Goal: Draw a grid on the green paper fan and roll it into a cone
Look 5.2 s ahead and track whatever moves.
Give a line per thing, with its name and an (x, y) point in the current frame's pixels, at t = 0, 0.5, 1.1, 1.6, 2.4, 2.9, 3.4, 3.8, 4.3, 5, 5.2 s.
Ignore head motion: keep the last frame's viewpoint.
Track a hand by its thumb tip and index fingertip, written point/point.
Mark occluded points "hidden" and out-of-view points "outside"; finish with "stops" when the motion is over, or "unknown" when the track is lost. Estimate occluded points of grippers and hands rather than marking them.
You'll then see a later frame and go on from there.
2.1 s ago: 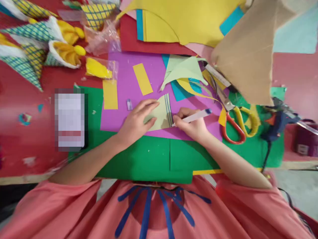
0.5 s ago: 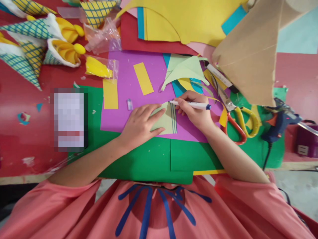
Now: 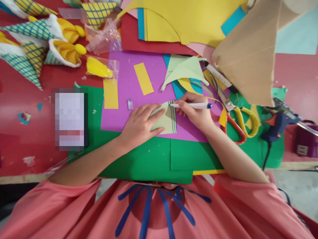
light green paper fan: (163, 119) (163, 119) (163, 119) (163, 119) (163, 119) (163, 119) (166, 117) (170, 119) stops
white marker with blue end: (191, 106) (192, 109) (192, 114) (192, 121) (192, 130) (206, 116) (208, 111) (199, 105) (193, 103) (199, 117) (203, 114)
left hand: (162, 127)/(165, 110) (163, 127)/(165, 110) (163, 127)/(165, 110) (163, 126)/(165, 110) (164, 127)/(165, 110) (164, 133)/(165, 109) (165, 130)/(166, 108) (163, 130)/(169, 111) (162, 129)/(169, 110) stops
right hand: (177, 101)/(180, 109) (178, 106)/(181, 114) (178, 111)/(181, 118) (177, 117)/(180, 125) (179, 127)/(182, 135) (199, 108)/(198, 116) (204, 102)/(198, 108) (189, 98)/(185, 102) (181, 96)/(179, 102) (191, 110)/(183, 105) (197, 108)/(192, 96)

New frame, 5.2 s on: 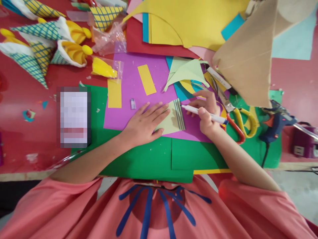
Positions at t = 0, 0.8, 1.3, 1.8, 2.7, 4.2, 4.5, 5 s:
white marker with blue end: (204, 114) (195, 101) (194, 100) (195, 101) (197, 108) (199, 118) stops
right hand: (198, 108)/(193, 97) (180, 93)/(186, 104) (180, 94)/(187, 105) (181, 97)/(186, 106) (182, 104)/(189, 114) (184, 114)/(188, 122) stops

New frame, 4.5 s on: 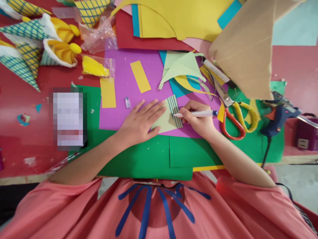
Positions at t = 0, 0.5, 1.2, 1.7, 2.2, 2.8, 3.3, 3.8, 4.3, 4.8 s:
white marker with blue end: (195, 114) (196, 116) (196, 117) (196, 119) (200, 114) (189, 93) (187, 95) (189, 96) (190, 101) (190, 105)
right hand: (180, 109)/(184, 117) (181, 111)/(185, 119) (181, 114)/(187, 123) (180, 117)/(189, 125) (183, 112)/(188, 121) (174, 90)/(180, 99) (172, 91)/(180, 101) (173, 94)/(181, 102) (175, 99)/(182, 107) (176, 100)/(182, 109)

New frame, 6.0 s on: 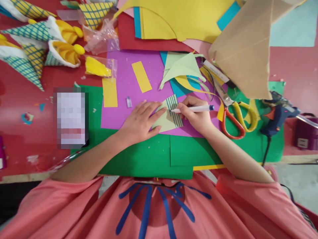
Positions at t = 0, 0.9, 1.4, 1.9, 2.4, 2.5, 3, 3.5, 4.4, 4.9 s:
white marker with blue end: (192, 109) (194, 116) (193, 117) (194, 117) (194, 119) (194, 120) (193, 103) (186, 96) (190, 104) (189, 107)
right hand: (177, 105)/(182, 113) (178, 111)/(182, 120) (178, 114)/(184, 122) (178, 115)/(185, 123) (179, 118)/(188, 126) (179, 119)/(188, 127) (178, 98)/(183, 108) (172, 91)/(178, 101) (176, 100)/(183, 109) (175, 104)/(182, 112)

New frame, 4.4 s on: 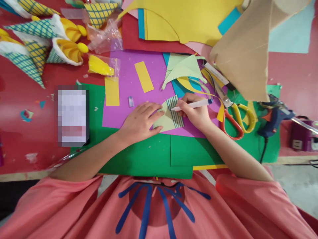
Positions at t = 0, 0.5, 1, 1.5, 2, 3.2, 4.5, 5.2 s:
white marker with blue end: (192, 105) (190, 107) (193, 115) (193, 117) (193, 119) (186, 96) (187, 105) (188, 111)
right hand: (178, 100)/(184, 110) (177, 104)/(184, 112) (178, 110)/(181, 118) (177, 115)/(183, 123) (178, 117)/(187, 125) (172, 91)/(178, 101) (173, 100)/(179, 109) (175, 107)/(179, 115)

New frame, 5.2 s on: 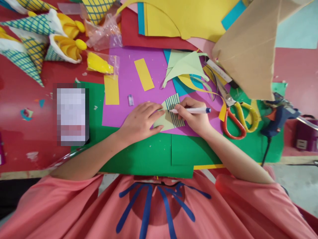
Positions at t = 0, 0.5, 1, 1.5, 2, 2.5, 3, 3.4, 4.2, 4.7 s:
white marker with blue end: (190, 110) (191, 111) (191, 114) (191, 115) (191, 115) (191, 118) (208, 102) (206, 99) (203, 107) (193, 97)
left hand: (162, 125)/(165, 112) (162, 125)/(164, 112) (162, 126)/(165, 112) (162, 125)/(164, 112) (162, 126)/(164, 112) (161, 126)/(165, 113) (161, 129)/(168, 113) (163, 128)/(169, 109) (163, 128)/(169, 115) (164, 130)/(171, 116)
right hand: (176, 106)/(180, 114) (176, 108)/(182, 117) (176, 112)/(184, 120) (176, 113)/(185, 121) (176, 113)/(185, 121) (176, 116)/(186, 124) (197, 92)/(192, 104) (200, 89)/(186, 94) (190, 101)/(181, 98) (180, 92)/(182, 96)

